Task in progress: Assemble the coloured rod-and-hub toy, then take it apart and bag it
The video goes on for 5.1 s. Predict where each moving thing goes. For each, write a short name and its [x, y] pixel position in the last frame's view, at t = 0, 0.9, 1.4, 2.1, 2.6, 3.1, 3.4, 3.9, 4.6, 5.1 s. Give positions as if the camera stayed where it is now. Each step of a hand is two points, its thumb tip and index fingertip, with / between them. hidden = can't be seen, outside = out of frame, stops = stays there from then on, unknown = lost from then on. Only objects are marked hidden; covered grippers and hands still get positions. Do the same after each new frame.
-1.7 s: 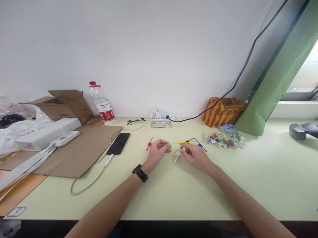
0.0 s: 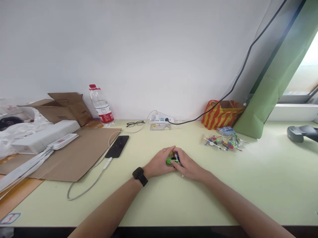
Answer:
small clear plastic bag: hidden hidden hidden [180, 129] [172, 124] [159, 108] [157, 107] [171, 128] [179, 128] [180, 123]
left hand: [177, 169]/[178, 147] [177, 164]/[181, 151] [167, 148]/[168, 145] [167, 133]/[161, 123] [175, 117]/[173, 120] [146, 101]/[151, 106] [142, 105]/[141, 101] [173, 123]/[171, 125] [171, 113]/[171, 115] [172, 113]/[168, 114]
right hand: [173, 163]/[170, 153] [185, 143]/[180, 146] [179, 136]/[177, 132] [191, 129]/[190, 130] [176, 119]/[175, 114] [169, 120]/[168, 108] [174, 115]/[174, 105] [172, 121]/[167, 116] [188, 116]/[163, 116] [189, 129]/[165, 115]

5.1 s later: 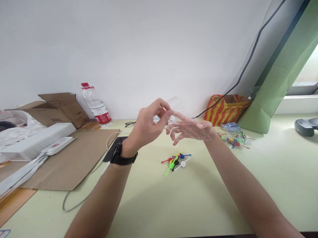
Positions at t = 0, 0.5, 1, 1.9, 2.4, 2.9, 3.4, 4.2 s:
green rod-and-hub piece: [172, 165] [172, 165] [172, 165] [169, 168] [172, 146] [171, 120] [172, 124] [175, 131]
small clear plastic bag: [185, 123] [170, 115] [170, 118] [164, 128] [169, 139] [170, 140] [171, 138] [171, 141]
left hand: [176, 112]/[171, 113] [157, 103]/[154, 105] [165, 111]/[162, 114] [155, 129]/[160, 130] [164, 133]/[169, 136] [173, 135]/[174, 137] [173, 131]/[174, 134] [174, 138]/[176, 140]
right hand: [196, 129]/[166, 113] [189, 121]/[192, 128] [173, 136]/[173, 106] [173, 175]/[168, 170] [172, 145]/[174, 144] [172, 116]/[173, 121] [176, 124]/[174, 127] [180, 128]/[176, 130]

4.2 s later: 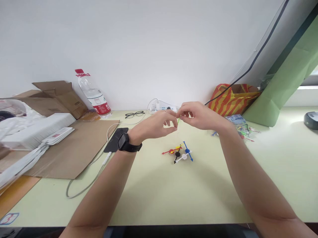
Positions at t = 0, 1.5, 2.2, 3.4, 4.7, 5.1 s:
green rod-and-hub piece: [177, 122] [160, 144] [169, 138] [170, 136] [164, 138] [164, 140]
red rod-and-hub piece: [171, 151] [176, 127] [177, 116] [176, 118] [169, 134] [169, 136]
small clear plastic bag: [173, 132] [163, 135] [170, 131] [171, 131] [167, 130] [167, 132]
left hand: [177, 129]/[178, 132] [164, 127]/[160, 127] [168, 126]/[170, 130] [170, 126]/[173, 130] [164, 123]/[169, 126] [164, 124]/[168, 127]
right hand: [183, 119]/[178, 121] [183, 126]/[185, 129] [177, 109]/[180, 113] [176, 107]/[180, 114] [187, 122]/[187, 124] [186, 148]/[184, 145]

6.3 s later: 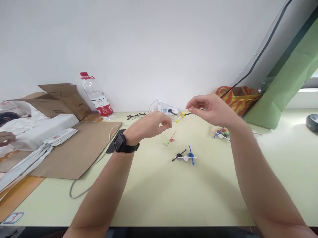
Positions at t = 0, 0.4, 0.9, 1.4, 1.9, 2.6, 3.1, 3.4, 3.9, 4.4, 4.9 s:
green rod-and-hub piece: [166, 143] [168, 144] [166, 144] [168, 132] [168, 133] [165, 138] [167, 139] [167, 138] [169, 136] [172, 132] [178, 130]
red rod-and-hub piece: [171, 139] [173, 139] [171, 139] [171, 126] [172, 128] [170, 134] [173, 135] [173, 134] [174, 132] [177, 128] [181, 125]
yellow rod-and-hub piece: [182, 116] [176, 125] [170, 135] [168, 127] [169, 128] [167, 134] [170, 134] [170, 133] [172, 132] [172, 128] hidden
black rod-and-hub piece: [179, 155] [179, 155] [179, 155] [179, 155] [179, 155] [177, 137] [176, 114] [175, 114] [169, 123] [175, 125] [173, 123]
small clear plastic bag: [169, 135] [171, 134] [169, 134] [169, 124] [170, 126] [168, 129] [170, 129] [171, 128] [171, 127] [173, 123] [176, 121]
left hand: [167, 126]/[171, 130] [170, 126]/[174, 129] [169, 124]/[174, 126] [164, 116]/[167, 119] [166, 119]/[169, 122] [166, 122]/[169, 125] [168, 120]/[173, 124] [169, 119]/[175, 121] [169, 115]/[166, 119] [171, 110]/[169, 110] unknown
right hand: [188, 110]/[188, 113] [180, 117]/[174, 119] [176, 120]/[169, 124] [186, 137]/[183, 138] [187, 149]/[184, 149] [183, 134]/[183, 136] [182, 108]/[177, 109] [180, 110]/[176, 110] [175, 114]/[173, 115] [178, 114]/[180, 117] [181, 115]/[181, 117]

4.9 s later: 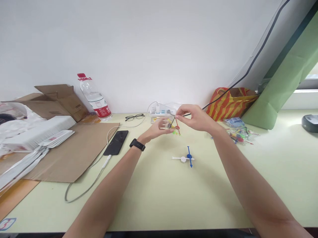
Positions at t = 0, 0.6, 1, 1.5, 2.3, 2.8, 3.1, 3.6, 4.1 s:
black rod-and-hub piece: [169, 126] [168, 132] [167, 132] [169, 134] [165, 131] stops
blue rod-and-hub piece: [189, 156] [189, 156] [189, 156] [184, 132] [171, 142] [175, 118] [174, 117] [174, 122] [176, 124]
small clear plastic bag: [172, 123] [171, 128] [170, 129] [172, 130] [167, 127] [170, 128] stops
right hand: [177, 117]/[177, 119] [186, 112]/[187, 110] [187, 156]/[186, 152] [186, 116]/[184, 115] [175, 145]/[174, 145] [174, 116]/[173, 116] [173, 115]/[171, 115] [174, 121]/[173, 123] [179, 121]/[174, 122]

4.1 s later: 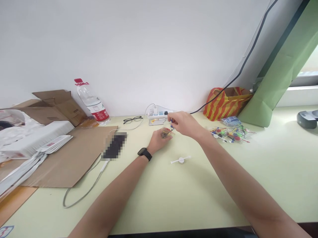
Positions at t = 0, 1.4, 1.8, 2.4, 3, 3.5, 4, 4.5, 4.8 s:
blue rod-and-hub piece: [172, 126] [173, 131] [173, 131] [169, 128] [172, 130] [173, 131] [173, 132] [174, 133] [178, 128]
white rod-and-hub piece: [181, 160] [181, 160] [181, 160] [181, 159] [168, 124] [169, 128] stops
small clear plastic bag: [167, 131] [169, 131] [169, 131] [166, 128] [168, 130] [168, 131] [169, 130] [169, 131] [173, 124]
right hand: [175, 122]/[171, 123] [179, 126]/[176, 128] [179, 126]/[176, 129] [181, 165]/[172, 158] [170, 117]/[169, 116] [170, 121]/[169, 123] [170, 125]/[171, 127] [171, 127]/[170, 127] [174, 118]/[169, 116]

